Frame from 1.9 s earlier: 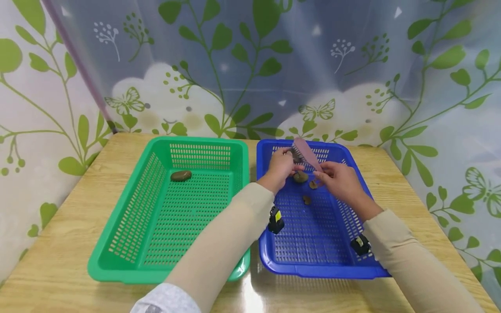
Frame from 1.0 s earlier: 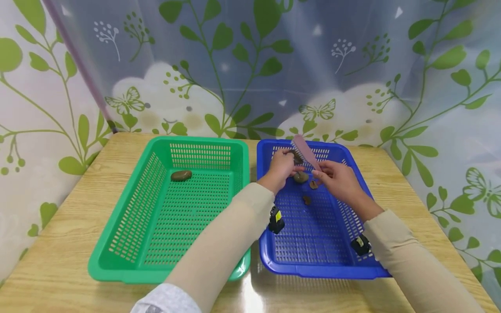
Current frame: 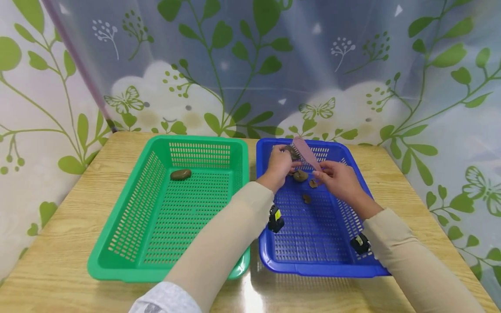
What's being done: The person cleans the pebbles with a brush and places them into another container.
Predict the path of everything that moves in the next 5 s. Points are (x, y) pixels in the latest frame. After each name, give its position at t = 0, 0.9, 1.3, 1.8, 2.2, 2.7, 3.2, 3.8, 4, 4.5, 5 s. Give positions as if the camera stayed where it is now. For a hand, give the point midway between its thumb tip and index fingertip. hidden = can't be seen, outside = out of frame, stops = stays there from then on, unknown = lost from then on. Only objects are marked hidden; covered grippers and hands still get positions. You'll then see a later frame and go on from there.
pink brush: (308, 154) (312, 149) (312, 151) (319, 151) (313, 149) (306, 153) (311, 152) (317, 147) (314, 146) (305, 151) (317, 149)
left hand: (285, 149) (294, 150) (296, 151) (289, 149) stops

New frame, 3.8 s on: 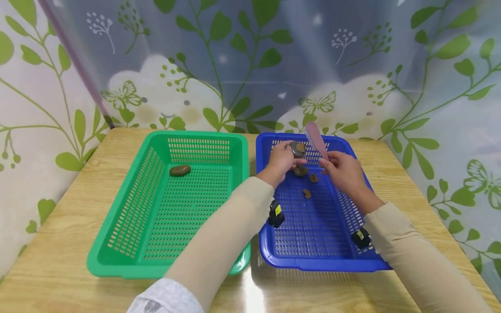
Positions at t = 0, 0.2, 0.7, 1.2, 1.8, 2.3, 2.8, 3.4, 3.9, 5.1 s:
pink brush: (318, 142) (314, 141) (305, 146) (318, 145) (304, 146) (305, 151) (312, 149) (304, 146) (305, 150) (304, 146)
right hand: (318, 156) (315, 156) (311, 160) (318, 159) (309, 160) (310, 164) (316, 161) (310, 160) (310, 164) (309, 160)

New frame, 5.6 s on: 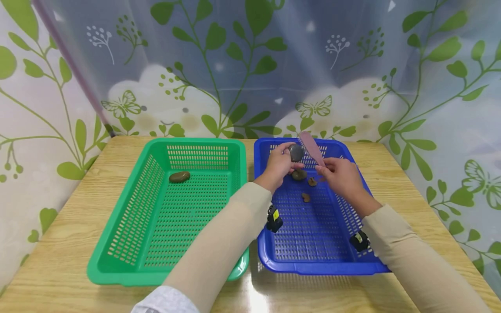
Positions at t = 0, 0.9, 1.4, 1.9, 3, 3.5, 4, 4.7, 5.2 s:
pink brush: (313, 150) (320, 143) (318, 143) (317, 144) (315, 146) (314, 146) (319, 141) (325, 137) (322, 140)
dark gray pebble: (295, 153) (293, 150) (280, 130) (229, 138) (204, 178) stops
left hand: (289, 147) (291, 144) (278, 129) (231, 135) (206, 174) (209, 170) (244, 145) (298, 159) (301, 171)
right hand: (315, 164) (320, 159) (320, 158) (319, 160) (316, 161) (316, 161) (319, 157) (324, 154) (322, 155)

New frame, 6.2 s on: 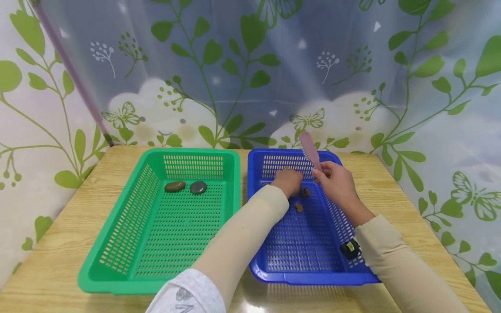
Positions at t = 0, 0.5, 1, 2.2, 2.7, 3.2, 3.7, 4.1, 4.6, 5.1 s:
pink brush: (311, 151) (310, 152) (305, 152) (295, 166) (302, 161) (297, 159) (293, 164) (298, 163) (308, 158) (302, 158)
round olive-tan pebble: hidden hidden (292, 184) (286, 172) (289, 171) (291, 171) (287, 174) (289, 171) (291, 168) (290, 166)
left hand: (295, 184) (302, 189) (294, 180) (289, 171) (287, 169) (288, 169) (289, 169) (287, 167) stops
right hand: (312, 167) (311, 167) (306, 166) (300, 179) (306, 175) (304, 172) (300, 176) (303, 176) (310, 173) (306, 171)

